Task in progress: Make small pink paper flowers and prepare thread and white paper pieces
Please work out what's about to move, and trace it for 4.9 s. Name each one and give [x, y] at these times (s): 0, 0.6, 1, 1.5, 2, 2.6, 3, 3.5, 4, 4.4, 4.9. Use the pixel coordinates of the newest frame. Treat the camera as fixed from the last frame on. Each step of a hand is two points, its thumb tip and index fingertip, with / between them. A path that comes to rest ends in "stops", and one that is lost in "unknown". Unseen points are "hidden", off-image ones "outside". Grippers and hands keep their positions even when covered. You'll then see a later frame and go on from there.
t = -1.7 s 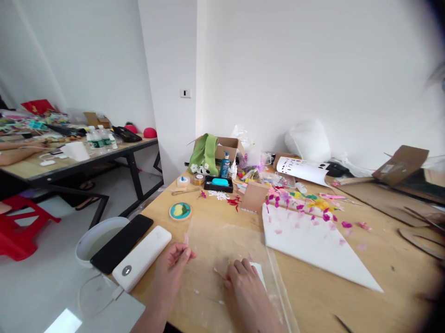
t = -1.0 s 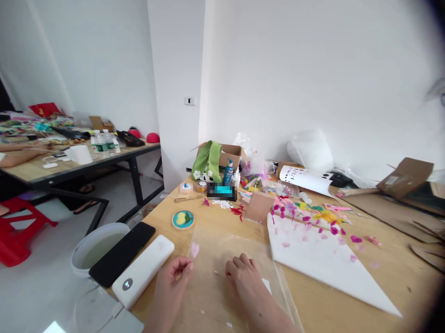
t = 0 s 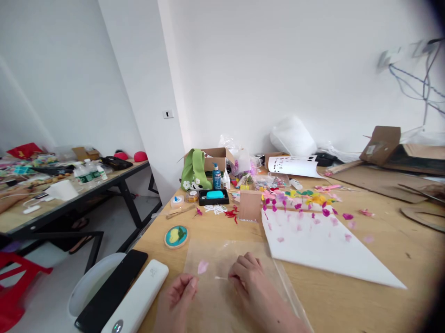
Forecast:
pink paper flower on thin stem: [202, 267] [209, 270] [209, 273] [210, 273] [211, 274] [209, 275] [210, 276] [210, 277] [203, 279] [204, 282] [211, 285]
wooden cotton swab: [223, 278] [218, 276] [219, 279] [220, 279] [221, 277] [222, 277] [225, 273] [220, 280] [223, 297] [226, 280] [219, 286]
left hand: [197, 277]/[197, 288] [204, 280]/[200, 298] [203, 281]/[199, 299] [204, 282]/[200, 301] [205, 284]/[202, 301] [205, 287]/[202, 302] [205, 287]/[202, 302] [204, 288]/[202, 300] [197, 294]/[195, 305] [198, 294]/[197, 305] [205, 298]/[202, 308]
right hand: [237, 276]/[232, 287] [230, 272]/[227, 284] [232, 276]/[229, 288] [233, 275]/[230, 287] [234, 274]/[232, 285] [237, 276]/[234, 287] [238, 272]/[235, 282] [234, 276]/[231, 286] [239, 290]/[235, 303] [241, 276]/[238, 288] [228, 281]/[226, 293]

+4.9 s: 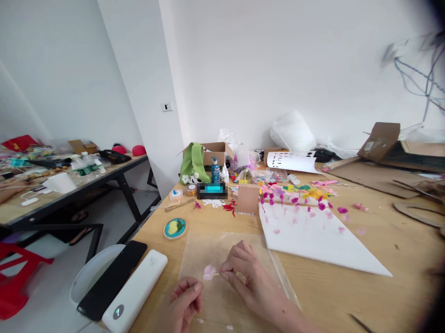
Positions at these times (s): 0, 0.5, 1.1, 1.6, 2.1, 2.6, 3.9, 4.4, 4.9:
pink paper flower on thin stem: [209, 273] [209, 274] [199, 272] [201, 274] stops
wooden cotton swab: [216, 274] [217, 274] [220, 281] [223, 280] [214, 274] [216, 272] [214, 277] stops
left hand: [203, 284]/[200, 294] [203, 284]/[199, 297] [192, 284]/[189, 296] [194, 284]/[191, 297] [198, 286]/[195, 297] [200, 286]/[195, 300] [199, 281]/[192, 304] stops
right hand: [225, 269]/[223, 280] [227, 267]/[225, 278] [233, 275]/[231, 286] [238, 273]/[235, 285] [224, 271]/[223, 281] [226, 268]/[224, 279] [227, 272]/[226, 284] stops

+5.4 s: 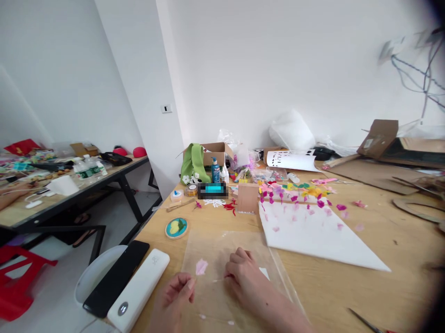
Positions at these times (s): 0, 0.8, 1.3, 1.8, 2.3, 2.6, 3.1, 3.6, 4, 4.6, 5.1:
pink paper flower on thin stem: [201, 267] [206, 269] [206, 270] [206, 272] [200, 268] [204, 270] [210, 278] [212, 281] stops
wooden cotton swab: [220, 279] [215, 272] [221, 254] [223, 255] [223, 258] [219, 263] [219, 275] stops
left hand: [195, 278]/[193, 290] [200, 280]/[198, 291] [199, 281]/[199, 292] [188, 295]/[198, 289] [191, 283]/[194, 287] [198, 276]/[195, 288] [201, 281]/[199, 292] [199, 285]/[199, 298] stops
right hand: [234, 277]/[231, 286] [227, 270]/[226, 281] [233, 254]/[232, 264] [233, 253]/[236, 266] [232, 255]/[237, 268] [231, 260]/[233, 273] [226, 270]/[225, 280] stops

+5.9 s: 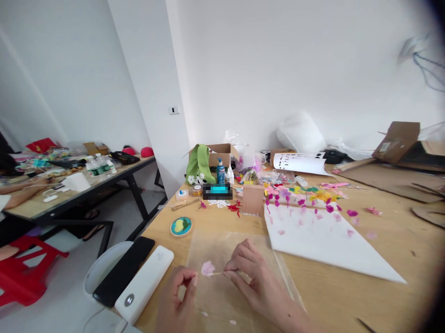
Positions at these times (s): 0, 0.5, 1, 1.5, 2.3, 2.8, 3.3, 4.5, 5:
wooden cotton swab: [218, 273] [219, 275] [219, 273] [220, 278] [219, 272] [222, 270] [228, 250] [223, 256] [223, 256]
left hand: [197, 275]/[198, 283] [200, 277]/[200, 284] [198, 277]/[198, 286] [197, 277]/[197, 286] [199, 281]/[201, 288] [199, 286]/[204, 288] [197, 285]/[203, 289] [189, 275]/[190, 281] [193, 273]/[193, 276]
right hand: [230, 268]/[228, 278] [229, 271]/[227, 280] [229, 269]/[228, 278] [232, 271]/[234, 282] [229, 268]/[230, 279] [231, 267]/[229, 276] [240, 253]/[238, 262] [233, 255]/[235, 266] [233, 255]/[235, 266]

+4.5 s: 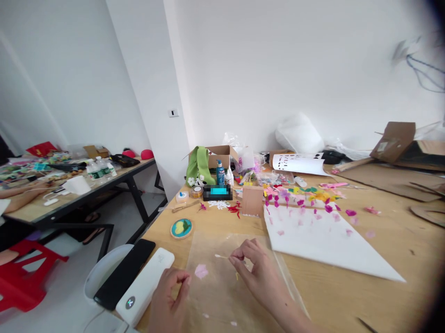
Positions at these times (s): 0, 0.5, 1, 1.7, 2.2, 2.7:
pink paper flower on thin stem: [201, 271] [201, 268] [194, 264] [195, 268] [196, 272] [198, 265]
wooden cotton swab: [223, 257] [224, 257] [220, 282] [220, 279] [216, 285] [218, 288]
left hand: [190, 277]/[191, 283] [193, 275]/[193, 277] [189, 274]/[185, 285] [188, 280]/[184, 290] [186, 281]/[181, 294] [194, 278]/[191, 289]
right hand: [233, 256]/[236, 267] [233, 256]/[235, 267] [231, 281]/[227, 289] [229, 278]/[228, 287] [229, 281]/[228, 291] [226, 276]/[222, 283]

